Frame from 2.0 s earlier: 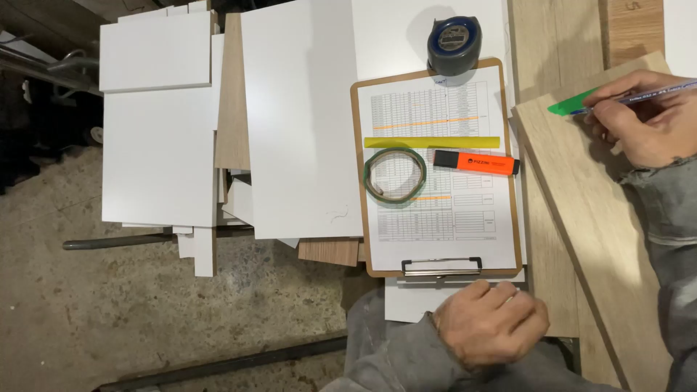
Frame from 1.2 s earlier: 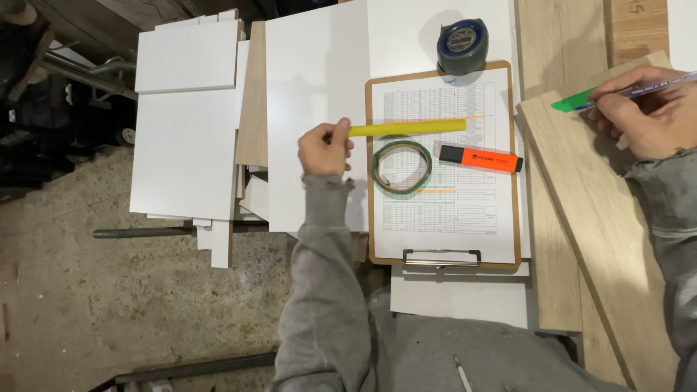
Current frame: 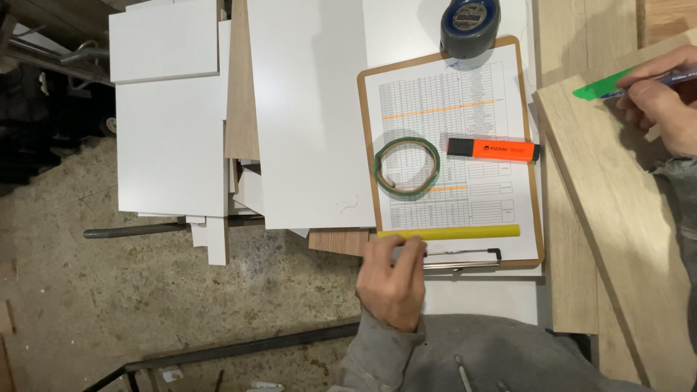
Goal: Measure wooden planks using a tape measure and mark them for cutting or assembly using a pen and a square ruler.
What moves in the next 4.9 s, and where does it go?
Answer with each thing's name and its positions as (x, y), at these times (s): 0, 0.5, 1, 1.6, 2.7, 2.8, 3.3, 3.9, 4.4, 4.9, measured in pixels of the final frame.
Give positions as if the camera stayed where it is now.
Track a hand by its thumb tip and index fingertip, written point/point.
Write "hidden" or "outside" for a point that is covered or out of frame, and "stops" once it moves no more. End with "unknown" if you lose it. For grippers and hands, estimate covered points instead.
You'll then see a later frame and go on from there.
blue ballpoint pen: (664, 82) (661, 82) (661, 83) (655, 77) (694, 45) outside (690, 53) (675, 69) (667, 73) (674, 70)
left hand: (423, 246)/(413, 239) (422, 246)/(423, 230) (424, 244)/(423, 231) (587, 291)/(586, 272) (645, 318)/(638, 203) (632, 324)/(636, 201) (636, 287)/(616, 170) (631, 287)/(625, 173) (628, 286)/(622, 175) (628, 282)/(621, 172)
right hand: (644, 83)/(637, 92) (644, 84)/(634, 94) (641, 83)/(635, 93) (642, 81)/(628, 87) (625, 66)/(620, 67) (624, 64)/(619, 65) (608, 75)/(604, 66) (591, 77)/(595, 71) stops

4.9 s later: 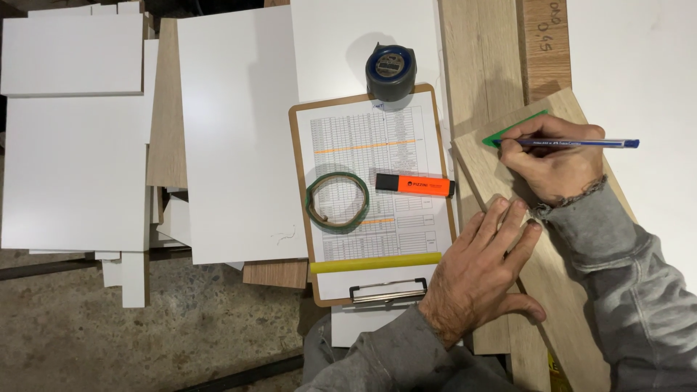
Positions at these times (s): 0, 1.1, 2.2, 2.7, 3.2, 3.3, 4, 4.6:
blue ballpoint pen: (566, 143) (568, 140) (572, 138) (574, 136) (576, 137) (575, 137) (575, 135) (587, 135)
right hand: (507, 142)/(509, 138) (510, 139)/(514, 139) (513, 136)/(516, 139) (515, 136)/(516, 140) (516, 134)/(519, 137) (516, 135)/(518, 137) (511, 137)/(514, 140) (524, 130)/(523, 137)

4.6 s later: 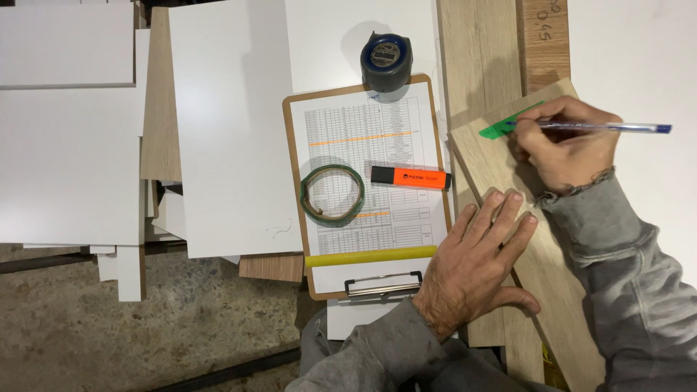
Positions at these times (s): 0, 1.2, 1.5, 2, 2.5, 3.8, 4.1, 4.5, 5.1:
blue ballpoint pen: (589, 126) (588, 127) (591, 125) (591, 123) (595, 121) (569, 133) (574, 133) (577, 136) (580, 131)
right hand: (524, 121)/(524, 129) (524, 125)/(526, 125) (526, 123)/(529, 126) (528, 122)/(529, 126) (531, 119)/(533, 125) (516, 133)/(520, 135) stops

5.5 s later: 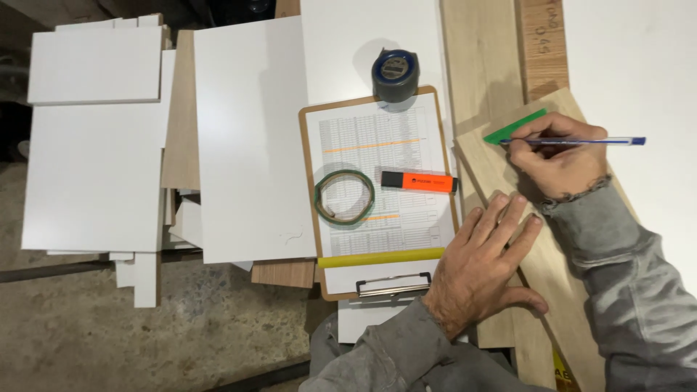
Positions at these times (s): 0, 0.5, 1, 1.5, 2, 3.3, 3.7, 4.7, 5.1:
right hand: (515, 144)/(517, 142) (512, 146)/(515, 142) (513, 148)/(514, 145) (514, 144)/(516, 142) (518, 143)/(520, 146) (522, 143)/(524, 148) (524, 142)/(526, 146) (535, 132)/(537, 134) (540, 132)/(548, 135)

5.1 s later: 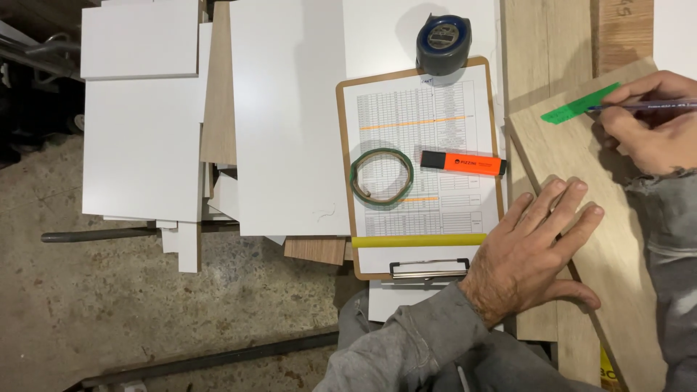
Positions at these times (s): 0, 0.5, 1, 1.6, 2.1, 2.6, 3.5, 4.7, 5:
blue ballpoint pen: (659, 106) (661, 113) (679, 107) (685, 106) (684, 110) (676, 113) (679, 109) outside outside
light wooden plank with green tape label: (624, 231) (624, 231) (624, 231) (624, 231) (624, 231) (624, 231) (624, 231) (660, 225) (672, 220)
left hand: (599, 313)/(596, 211) (597, 315)/(594, 213) (597, 315)/(590, 211) (603, 318)/(598, 213) (597, 317)/(593, 214) (596, 318)/(590, 214) (596, 317)/(590, 214) (595, 301)/(591, 209) (582, 297)/(579, 218)
right hand: (608, 107)/(617, 111) (605, 108)/(608, 111) (598, 113)/(602, 112) (609, 111)/(613, 111) (600, 111)/(603, 109) (597, 115)/(599, 108) (598, 109)/(601, 106) (615, 299)/outside (635, 282)/outside

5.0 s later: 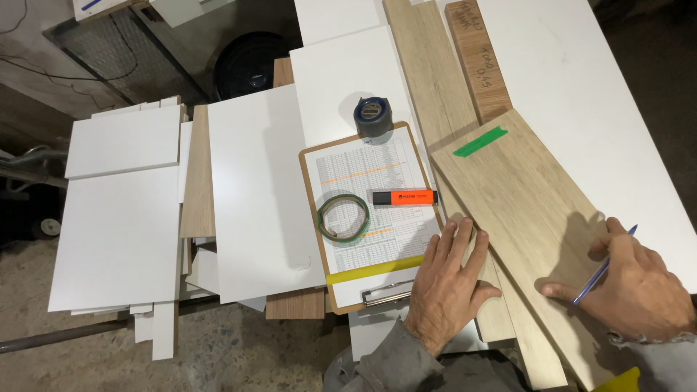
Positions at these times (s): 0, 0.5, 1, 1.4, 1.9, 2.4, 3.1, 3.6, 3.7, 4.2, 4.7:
blue ballpoint pen: (603, 268) (589, 296) (459, 272) (457, 280) (457, 280) (457, 281) (497, 300) (477, 256) (469, 255) (440, 247) hidden
light wooden plank with green tape label: (553, 234) (547, 242) (547, 242) (547, 242) (547, 242) (547, 242) (547, 242) (547, 242) (547, 242) (526, 236) (433, 235)
left hand: (503, 299)/(482, 236) (495, 331)/(483, 280) (419, 343)/(396, 289) (411, 319)/(397, 287) (397, 310)/(394, 285) (396, 308)/(395, 286) (407, 321)/(391, 291) (374, 299)/(358, 278) (396, 280)/(380, 255) (444, 291)/(426, 259) (385, 357)/(389, 299)
right hand: (546, 286)/(618, 231) (547, 266)/(556, 225) (426, 271)/(424, 265) (423, 276)/(424, 268) (421, 277)/(423, 268) (422, 277)/(424, 269) (471, 275)/(468, 262) (484, 255)/(460, 222) (478, 253)/(454, 218) (519, 264)/(584, 197) (432, 310)/(481, 198)

